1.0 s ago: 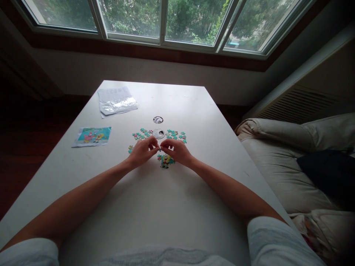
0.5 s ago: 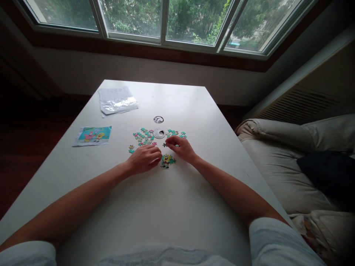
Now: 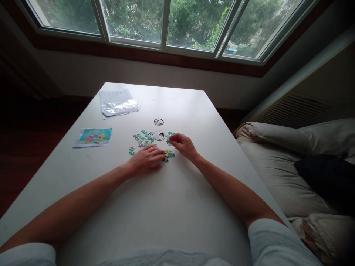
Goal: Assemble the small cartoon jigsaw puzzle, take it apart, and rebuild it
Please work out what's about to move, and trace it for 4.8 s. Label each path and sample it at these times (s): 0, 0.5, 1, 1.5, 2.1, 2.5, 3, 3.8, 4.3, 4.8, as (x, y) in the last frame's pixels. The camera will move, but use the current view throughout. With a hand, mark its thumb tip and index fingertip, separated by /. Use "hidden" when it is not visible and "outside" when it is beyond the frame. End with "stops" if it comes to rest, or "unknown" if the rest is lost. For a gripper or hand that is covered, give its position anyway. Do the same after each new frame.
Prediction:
partly assembled cartoon puzzle section: (167, 155) (164, 148) (165, 148) (166, 149) (165, 149) (165, 150) (165, 149) (165, 153) (163, 154) (163, 157)
small teal jigsaw piece: (168, 141) (164, 139) (161, 137) (158, 139) (158, 142) (158, 142) (159, 142) hidden hidden hidden
left hand: (161, 166)/(167, 158) (160, 162)/(164, 153) (159, 161)/(163, 153) (161, 163)/(166, 155) (160, 161)/(166, 154) (160, 162)/(165, 155) (160, 162)/(166, 155) (161, 169)/(166, 160) (164, 177)/(165, 159) (162, 188)/(165, 165)
right hand: (170, 142)/(170, 140) (165, 140)/(165, 137) (163, 138)/(163, 137) (161, 139)/(157, 137) (161, 140)/(159, 141) (161, 141)/(159, 142) (160, 142)/(159, 142) (159, 140)/(157, 140) (144, 139)/(141, 138) (139, 137)/(138, 136)

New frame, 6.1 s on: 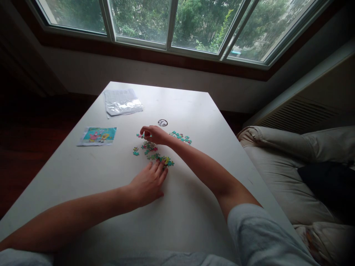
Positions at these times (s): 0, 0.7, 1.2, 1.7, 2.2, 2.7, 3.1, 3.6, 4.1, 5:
partly assembled cartoon puzzle section: (166, 161) (169, 157) stops
small teal jigsaw piece: (143, 136) (160, 138) (160, 142) (161, 145) (161, 145) (161, 143) (161, 144) (166, 137) (185, 144) hidden
left hand: (164, 193)/(168, 169) (167, 181)/(171, 165) (168, 175)/(170, 163) stops
right hand: (147, 138)/(141, 135) (161, 137)/(161, 136) (162, 142)/(159, 140) (163, 144)/(161, 143) (163, 144)/(162, 144) (162, 144)/(159, 144) (163, 144)/(161, 144) (168, 138)/(165, 136) (188, 144)/(186, 144) (183, 145)/(181, 143)

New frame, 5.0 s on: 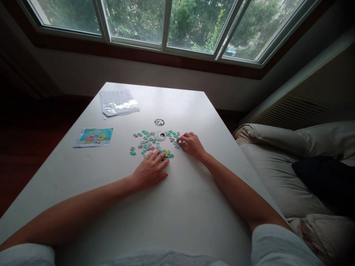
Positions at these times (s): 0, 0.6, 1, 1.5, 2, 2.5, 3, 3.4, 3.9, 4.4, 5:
small teal jigsaw piece: hidden hidden hidden (177, 142) (180, 141) (166, 141) (163, 144) (162, 145) (163, 145) (168, 140) (185, 148)
right hand: (180, 144)/(178, 142) (180, 144)/(181, 143) (183, 144)/(181, 142) (181, 145)/(177, 142) (182, 144)/(179, 141) (168, 141)/(166, 140) (164, 145)/(162, 144) (163, 145)/(162, 145) (163, 145)/(163, 145) (169, 141)/(169, 142) (186, 146)/(186, 146)

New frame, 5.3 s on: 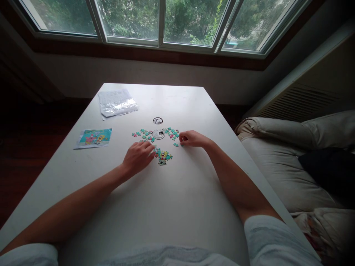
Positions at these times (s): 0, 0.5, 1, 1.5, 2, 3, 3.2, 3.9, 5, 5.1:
left hand: (154, 152)/(155, 150) (146, 144)/(146, 141) (145, 145)/(146, 144) (145, 146)/(145, 146) (144, 144)/(143, 143) (143, 142)/(148, 139) (146, 145)/(146, 147) (148, 152)/(147, 151) stops
right hand: (183, 144)/(182, 144) (179, 138)/(178, 139) (177, 139)/(176, 139) (175, 139)/(174, 139) (170, 141)/(169, 142) (162, 146)/(159, 143) (164, 145)/(161, 143) stops

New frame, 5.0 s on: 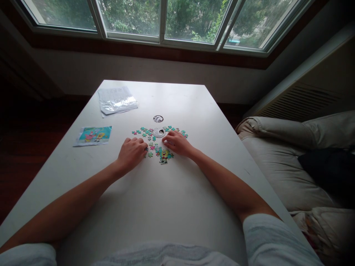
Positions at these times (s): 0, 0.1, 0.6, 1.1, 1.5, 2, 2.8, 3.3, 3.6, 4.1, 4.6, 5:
small turquoise jigsaw piece: hidden hidden hidden hidden hidden (143, 148) (152, 144) (155, 140) (153, 142) (157, 152) (159, 155) (161, 155)
left hand: (146, 150)/(147, 150) (146, 150)/(147, 149) (144, 153)/(144, 150) (144, 149)/(145, 148) (144, 148)/(144, 147) (144, 149)/(144, 147) (151, 147)/(150, 147) (154, 149)/(154, 143) (153, 148)/(153, 141) (157, 155)/(156, 155) (157, 156)/(159, 157) (160, 160)/(161, 160)

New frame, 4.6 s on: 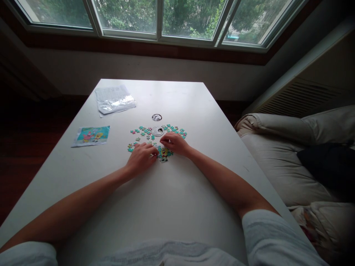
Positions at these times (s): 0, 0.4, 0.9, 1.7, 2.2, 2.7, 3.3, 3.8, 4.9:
partly assembled cartoon puzzle section: (164, 154) (164, 154) (165, 154) (164, 153) (163, 152) (162, 152) (160, 143) (159, 142) (160, 145)
small green patterned jigsaw piece: hidden hidden hidden hidden (146, 135) (148, 135) (163, 141) (157, 148) (157, 150)
left hand: (156, 155)/(157, 156) (159, 158)/(159, 158) (159, 159)/(159, 159) (156, 167)/(158, 162) (153, 169)/(158, 162) (150, 168)/(158, 159) (151, 156)/(158, 150) (151, 150)/(154, 149) (154, 153)/(151, 153)
right hand: (162, 142)/(161, 144) (162, 142)/(161, 144) (162, 151)/(164, 147) (161, 147)/(163, 146) (148, 138)/(145, 136) (148, 137)/(146, 135) (163, 142)/(162, 139) (161, 149)/(160, 150) (162, 148)/(161, 149)

